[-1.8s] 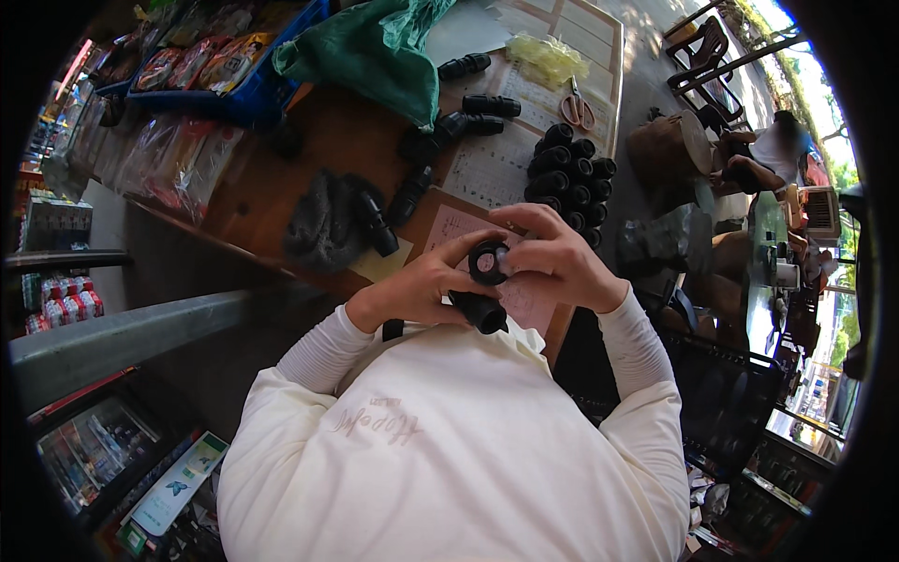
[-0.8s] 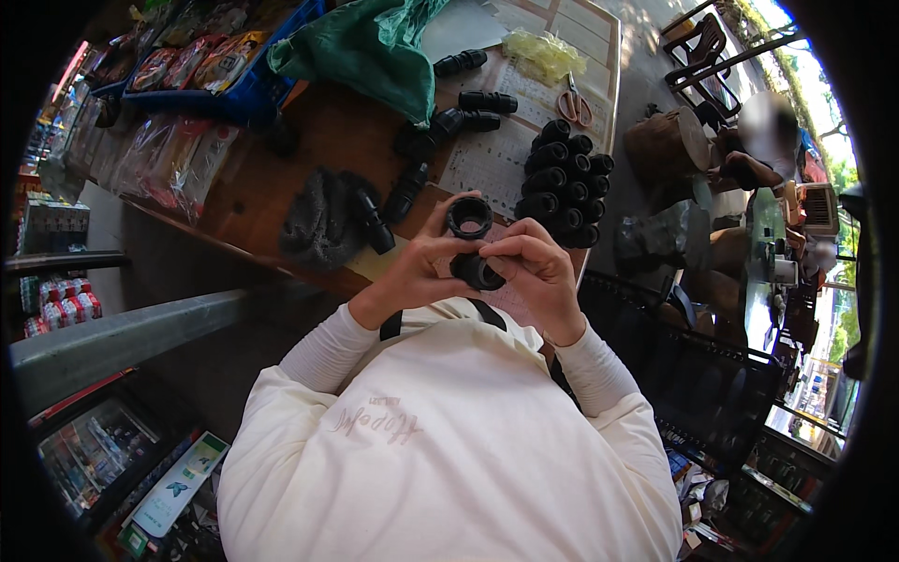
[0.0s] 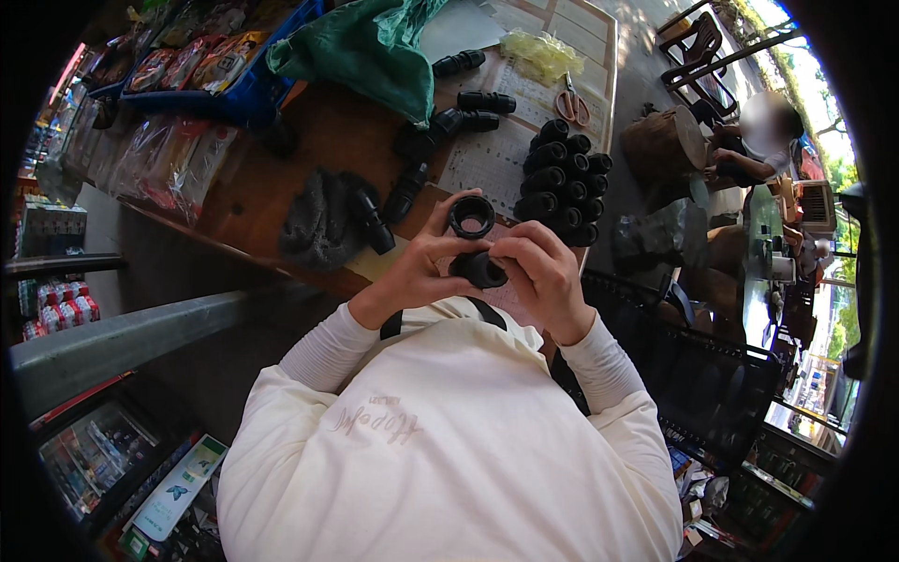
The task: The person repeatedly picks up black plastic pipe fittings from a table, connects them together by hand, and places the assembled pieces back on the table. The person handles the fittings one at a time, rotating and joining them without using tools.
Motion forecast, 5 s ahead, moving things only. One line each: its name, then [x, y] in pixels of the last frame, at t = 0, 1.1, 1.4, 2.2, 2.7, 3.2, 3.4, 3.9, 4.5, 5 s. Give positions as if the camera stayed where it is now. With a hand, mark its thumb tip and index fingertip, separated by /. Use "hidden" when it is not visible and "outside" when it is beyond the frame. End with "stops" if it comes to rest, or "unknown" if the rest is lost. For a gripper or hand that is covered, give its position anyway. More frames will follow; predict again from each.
black plastic pipe fitting: [478, 270] [490, 278] [492, 289] [495, 305] [489, 278] [488, 275] [493, 274] [502, 275] [497, 285] [498, 283]
black plastic cap nut: [471, 216] [483, 224] [495, 240] [502, 249] [533, 258] [524, 270] [532, 271] [535, 268] stops
small white plastic ring: hidden [507, 282] [507, 290] [509, 311] hidden hidden hidden hidden hidden hidden
left hand: [480, 290]/[493, 249] [492, 293]/[506, 253] [489, 301]/[510, 269] [492, 329]/[510, 292] [488, 307]/[497, 263] [488, 296]/[498, 258] [493, 296]/[504, 263] [503, 293]/[504, 266] [508, 272]/[516, 282] [509, 272]/[518, 280]
right hand: [499, 259]/[498, 251] [513, 311]/[509, 256] [496, 295]/[501, 245] [532, 227]/[489, 228] [548, 267]/[534, 229] [540, 286]/[526, 244] [547, 285]/[531, 246] [548, 279]/[533, 243] [549, 268]/[531, 239] [546, 267]/[530, 236]

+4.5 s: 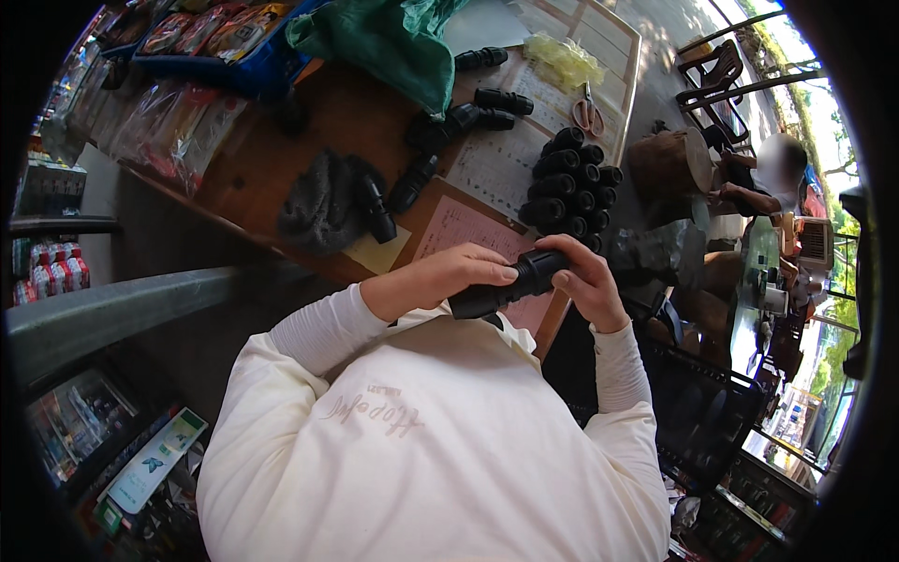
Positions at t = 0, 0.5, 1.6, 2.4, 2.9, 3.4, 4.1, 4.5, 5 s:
black plastic pipe fitting: [499, 288] [499, 286] [496, 286] [494, 283] [492, 279] [485, 271] [484, 279] [488, 287] [477, 288]
black plastic cap nut: [542, 271] [543, 269] [539, 266] [532, 270] [529, 269] [524, 267] [524, 270] [528, 281] [515, 284]
left hand: [511, 276]/[517, 286] [512, 276]/[519, 284] [508, 268]/[515, 280] [506, 282]/[508, 282] [503, 281]/[510, 277] [498, 276]/[508, 265] [498, 282]/[507, 276] [502, 288]/[510, 285] [494, 293]/[504, 285]
right hand: [553, 276]/[537, 245] [549, 275]/[537, 242] [547, 264]/[533, 241] [543, 270]/[531, 237] [544, 273]/[533, 250] [546, 268]/[540, 247] [551, 266]/[542, 239] [546, 269]/[536, 257] [536, 280]/[529, 266]

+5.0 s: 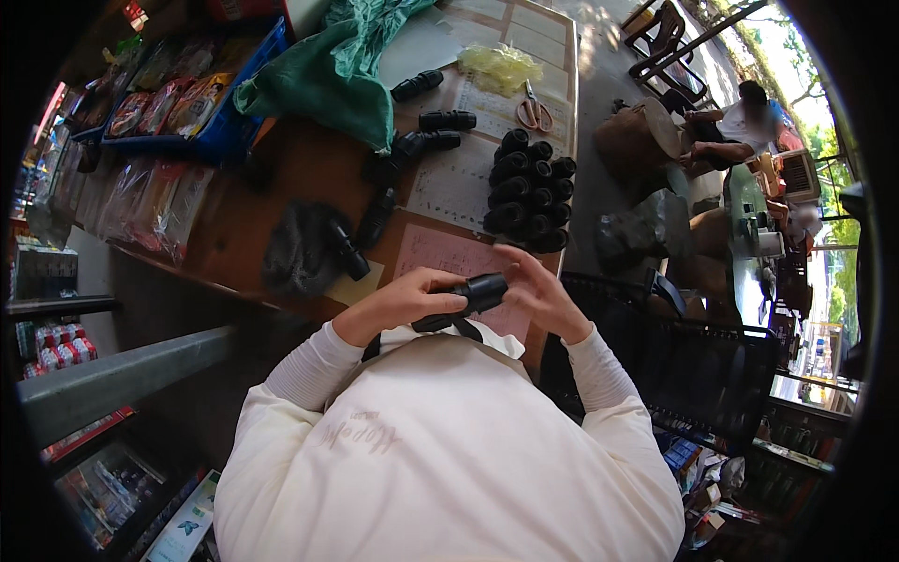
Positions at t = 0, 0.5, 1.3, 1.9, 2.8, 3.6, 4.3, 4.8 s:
black plastic pipe fitting: [455, 303] [453, 304] [452, 303] [458, 285] [486, 137] stops
black plastic cap nut: [485, 292] [478, 294] [479, 296] [476, 280] [489, 137] stops
black plastic pipe fitting: [447, 121] [447, 121] [447, 121] [447, 121] [447, 121] [444, 124] [427, 190] [432, 244]
black plastic cap nut: [464, 121] [464, 121] [464, 121] [464, 121] [464, 121] [459, 122] [445, 181] [456, 236]
left hand: [464, 305]/[476, 296] [460, 307]/[474, 298] [462, 300]/[475, 280] [456, 295]/[458, 256] [393, 218]/[380, 187] [390, 220]/[376, 186] [421, 212]/[414, 173] [436, 263]/[429, 230]
right hand: [505, 285]/[497, 272] [499, 296]/[488, 277] [496, 284]/[488, 271] [480, 282]/[476, 262] [484, 144]/[490, 123] [465, 120]/[463, 112] [446, 170]/[449, 171] [470, 229]/[467, 215]

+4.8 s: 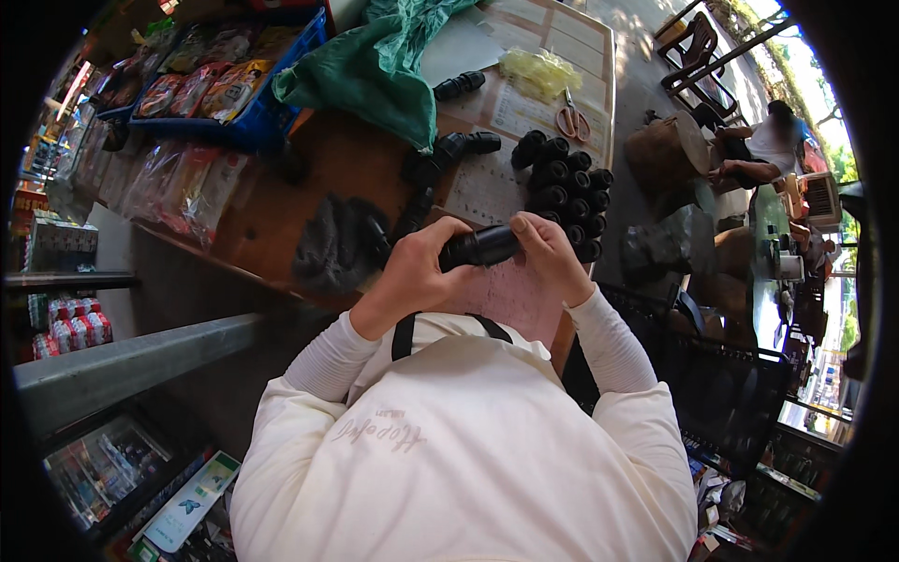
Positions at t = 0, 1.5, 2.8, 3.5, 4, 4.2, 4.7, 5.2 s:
black plastic pipe fitting: [473, 249] [463, 254] [468, 254] [466, 257] [464, 269] [468, 273] [458, 279] [476, 316]
black plastic cap nut: [497, 243] [489, 247] [495, 247] [505, 244] [511, 252] [507, 255] [492, 271] [488, 270]
left hand: [475, 268]/[471, 235] [467, 268]/[459, 236] [468, 274]/[464, 237] [475, 282]/[473, 240] [475, 292]/[474, 251] [477, 295]/[477, 255] [466, 302]/[465, 265] [474, 336]/[490, 269]
right hand: [510, 236]/[507, 222] [512, 241]/[504, 213] [505, 246]/[495, 211] [530, 223]/[500, 212] [536, 232]/[504, 221] [518, 242]/[491, 240] [513, 249]/[487, 243] [510, 248]/[485, 243]

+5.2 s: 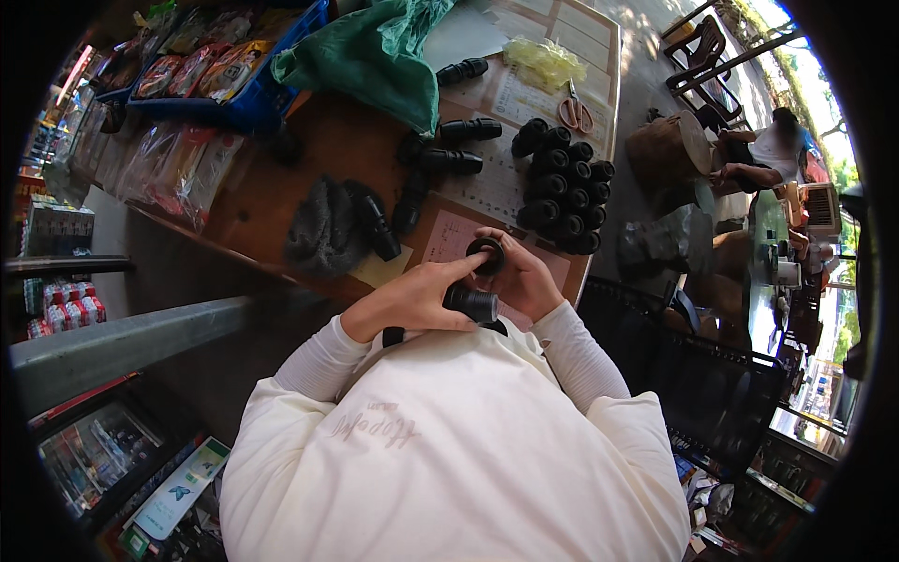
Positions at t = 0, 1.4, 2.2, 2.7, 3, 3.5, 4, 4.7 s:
black plastic pipe fitting: [471, 302] [460, 262] [473, 263] [476, 265] [476, 283] stops
black plastic cap nut: [485, 256] [491, 257] [499, 257] [503, 262] [503, 283] stops
left hand: [467, 324]/[487, 255] [464, 283]/[467, 252] [474, 278]/[481, 259] [478, 282]/[483, 257] [473, 301]/[486, 275] [478, 293]/[488, 268] [478, 291]/[489, 265] [482, 298]/[496, 269]
right hand: [507, 236]/[482, 230] [492, 264]/[490, 232] [507, 257]/[502, 228] [519, 255]/[518, 236] [520, 287]/[519, 269] [524, 280]/[523, 259] [531, 272]/[522, 266] [520, 269]/[516, 261]

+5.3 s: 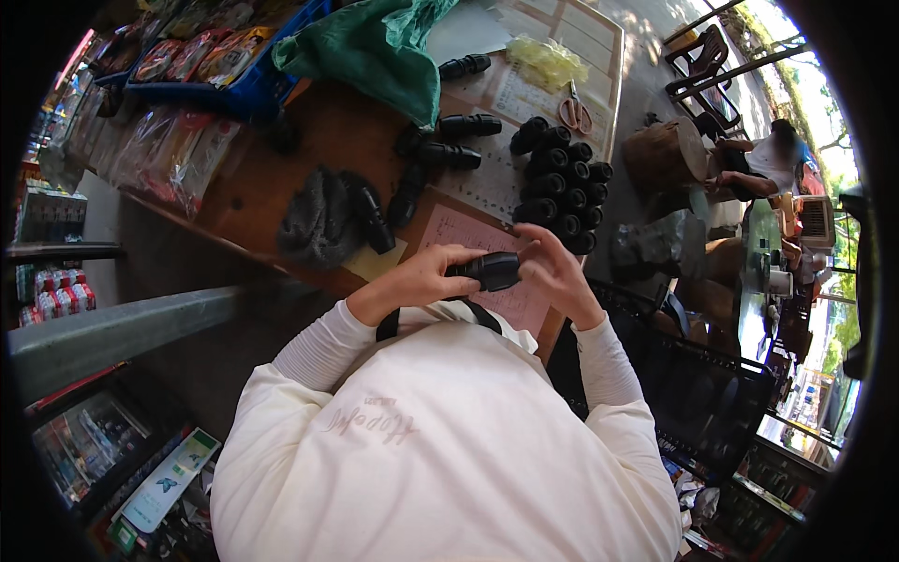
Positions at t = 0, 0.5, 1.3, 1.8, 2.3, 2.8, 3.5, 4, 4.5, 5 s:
black plastic pipe fitting: [476, 271] [475, 268] [474, 238] [477, 248] [482, 251] [489, 243] [486, 252] [482, 262] [482, 257] [487, 254]
black plastic cap nut: [500, 270] [499, 265] [444, 230] [450, 251] [456, 255] hidden hidden [455, 275] [454, 266] [453, 256]
left hand: [476, 290]/[495, 263] [476, 282]/[491, 257] [469, 262]/[454, 209] [470, 268]/[470, 229] [478, 273]/[473, 235] [494, 262]/[484, 206] [489, 271]/[483, 239] [483, 267]/[483, 260] [480, 273]/[482, 240] [484, 274]/[486, 243]
right hand: [521, 259]/[519, 243] [514, 256]/[511, 245] [520, 236]/[488, 245] [512, 237]/[507, 240] [510, 245]/[508, 234] [523, 223]/[520, 233] [513, 234]/[512, 237] [509, 254]/[505, 238] [508, 241]/[502, 249] [528, 256]/[516, 222]

